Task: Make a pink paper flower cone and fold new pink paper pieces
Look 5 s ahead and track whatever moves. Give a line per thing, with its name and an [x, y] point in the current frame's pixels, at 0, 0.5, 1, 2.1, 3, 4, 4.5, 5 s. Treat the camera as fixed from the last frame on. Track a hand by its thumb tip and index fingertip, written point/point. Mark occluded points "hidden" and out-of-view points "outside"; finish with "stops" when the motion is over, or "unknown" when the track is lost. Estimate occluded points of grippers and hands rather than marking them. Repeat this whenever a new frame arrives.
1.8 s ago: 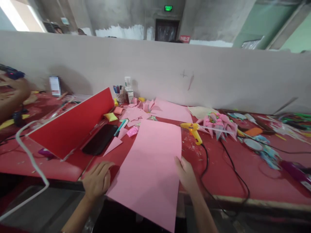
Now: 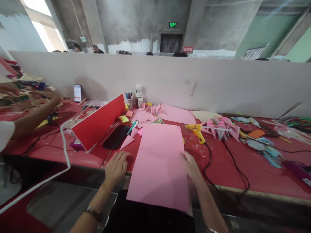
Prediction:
large pink paper sheet: [160, 162] [161, 161] [161, 161] [161, 159] [165, 151] [148, 163] [143, 167] [147, 169]
left hand: [124, 157]/[130, 155] [124, 157]/[130, 155] [125, 156]/[128, 152] [128, 145]/[128, 141] [139, 166]/[140, 167] [133, 157]/[134, 159] [134, 155]/[137, 158] [141, 160]/[133, 170]
right hand: [178, 151]/[174, 153] [179, 150]/[174, 152] [179, 150]/[175, 151] [180, 151]/[175, 150] [182, 161]/[179, 159] [171, 170]/[164, 156] [154, 187]/[141, 183] [160, 159]/[160, 147]

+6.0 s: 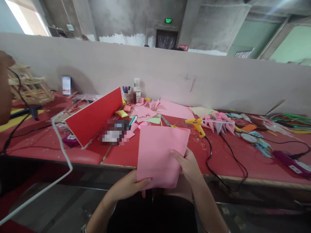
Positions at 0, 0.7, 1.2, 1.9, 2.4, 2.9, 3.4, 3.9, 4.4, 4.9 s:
large pink paper sheet: [160, 157] [162, 158] [163, 158] [158, 168] [158, 164] [156, 158] [154, 157] [149, 155] stops
left hand: [152, 179]/[151, 188] [152, 181]/[150, 189] [153, 177]/[154, 178] [152, 159]/[140, 167] [153, 153]/[141, 158] [146, 140]/[142, 144] [149, 140]/[146, 144] [140, 140]/[140, 142] [140, 141]/[140, 142] [143, 141]/[142, 140]
right hand: [170, 150]/[170, 148] [172, 151]/[172, 149] [172, 150]/[172, 147] [179, 145]/[178, 131] [171, 142]/[180, 150] [174, 141]/[176, 149] [173, 140]/[168, 139] [158, 169]/[156, 152] [166, 183]/[164, 160] [171, 186]/[169, 164]

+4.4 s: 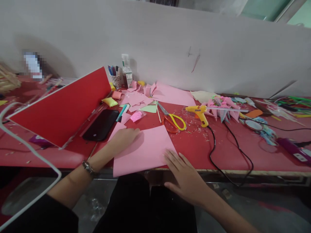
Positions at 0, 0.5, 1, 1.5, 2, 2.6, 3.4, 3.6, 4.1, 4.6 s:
large pink paper sheet: [144, 150] [145, 149] [144, 148] [147, 143] [147, 142] [148, 143] [147, 143] [147, 143] [147, 144] [145, 149]
left hand: [133, 135]/[134, 136] [137, 136]/[136, 134] [155, 175]/[166, 163] [146, 168]/[157, 162] [149, 177]/[157, 161] [125, 171]/[137, 163] [106, 148]/[107, 150] [94, 129]/[91, 125] [95, 130]/[92, 124] [97, 130]/[94, 122]
right hand: [165, 183]/[162, 156] [170, 185]/[167, 161] [170, 184]/[168, 161] [167, 182]/[164, 162] [164, 181]/[160, 160] [169, 177]/[162, 160] [167, 169]/[163, 154] [167, 170]/[164, 154] [168, 170]/[164, 155] [165, 167]/[164, 158]

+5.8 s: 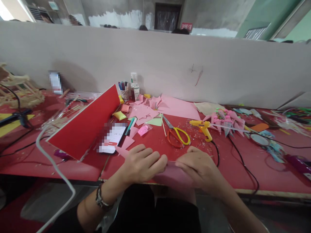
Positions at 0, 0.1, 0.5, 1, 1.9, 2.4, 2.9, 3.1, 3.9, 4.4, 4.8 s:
large pink paper sheet: [163, 172] [164, 173] [166, 175] [168, 175] [172, 181] [163, 171] [161, 165] [153, 167] [160, 180] [171, 180] [180, 186]
left hand: [165, 160]/[164, 159] [160, 159]/[158, 160] [141, 154]/[139, 162] [130, 151]/[135, 151] [155, 158]/[147, 169] [147, 152]/[149, 158] [143, 148]/[146, 148] [139, 148]/[133, 158] [156, 156]/[155, 157] [148, 155]/[145, 163] [143, 160]/[146, 158]
right hand: [176, 162]/[176, 170] [176, 163]/[176, 170] [188, 158]/[188, 168] [188, 156]/[191, 166] [160, 157]/[160, 163] [177, 152]/[175, 156] [193, 147]/[192, 151] [197, 140]/[195, 145] [162, 161]/[166, 165] [167, 158]/[167, 164] [176, 163]/[177, 170]

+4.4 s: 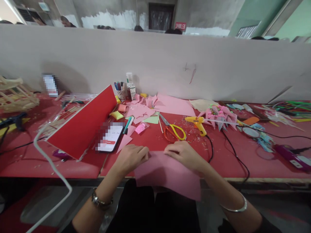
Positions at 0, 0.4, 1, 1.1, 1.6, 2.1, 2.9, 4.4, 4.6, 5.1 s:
large pink paper sheet: [168, 172] [176, 177] [169, 176] [169, 180] [158, 172] [150, 170] [152, 170] [149, 168] [155, 165] [162, 147]
yellow-handled scissors: [173, 128] [173, 128] [173, 128] [173, 128] [173, 128] [173, 128] [171, 127] [151, 111] stops
left hand: [144, 150]/[143, 158] [140, 155]/[143, 153] [155, 157]/[150, 165] [155, 158]/[149, 168] [141, 155]/[139, 163] [131, 150]/[130, 156] [131, 153]/[132, 156] [129, 151]/[129, 148] [134, 154]/[133, 142] [149, 163]/[146, 146]
right hand: [163, 152]/[163, 158] [172, 156]/[173, 163] [161, 159]/[159, 164] [162, 160]/[161, 166] [180, 156]/[180, 161] [189, 152]/[184, 153] [173, 135]/[173, 131] [155, 159]/[146, 143] [165, 190]/[153, 157] [161, 161]/[161, 159]

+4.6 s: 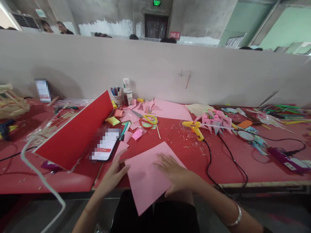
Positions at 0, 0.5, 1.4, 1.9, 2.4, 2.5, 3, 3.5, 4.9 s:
large pink paper sheet: [153, 173] [160, 154] [167, 167] [168, 169] [157, 153] [160, 150] [161, 174] [161, 176] [161, 177]
left hand: [131, 163]/[129, 150] [147, 172]/[144, 153] [154, 159]/[152, 159] [154, 159]/[155, 159] [143, 151]/[139, 160] [131, 145]/[126, 154] [142, 154]/[145, 146] [153, 151]/[155, 145] [155, 164]/[159, 153]
right hand: [164, 200]/[151, 165] [159, 169]/[159, 166] [151, 168]/[153, 165] [150, 172]/[156, 165] [171, 146]/[171, 153] [186, 140]/[185, 147] [186, 145]/[193, 152] [187, 156]/[188, 150] [192, 171]/[192, 158]

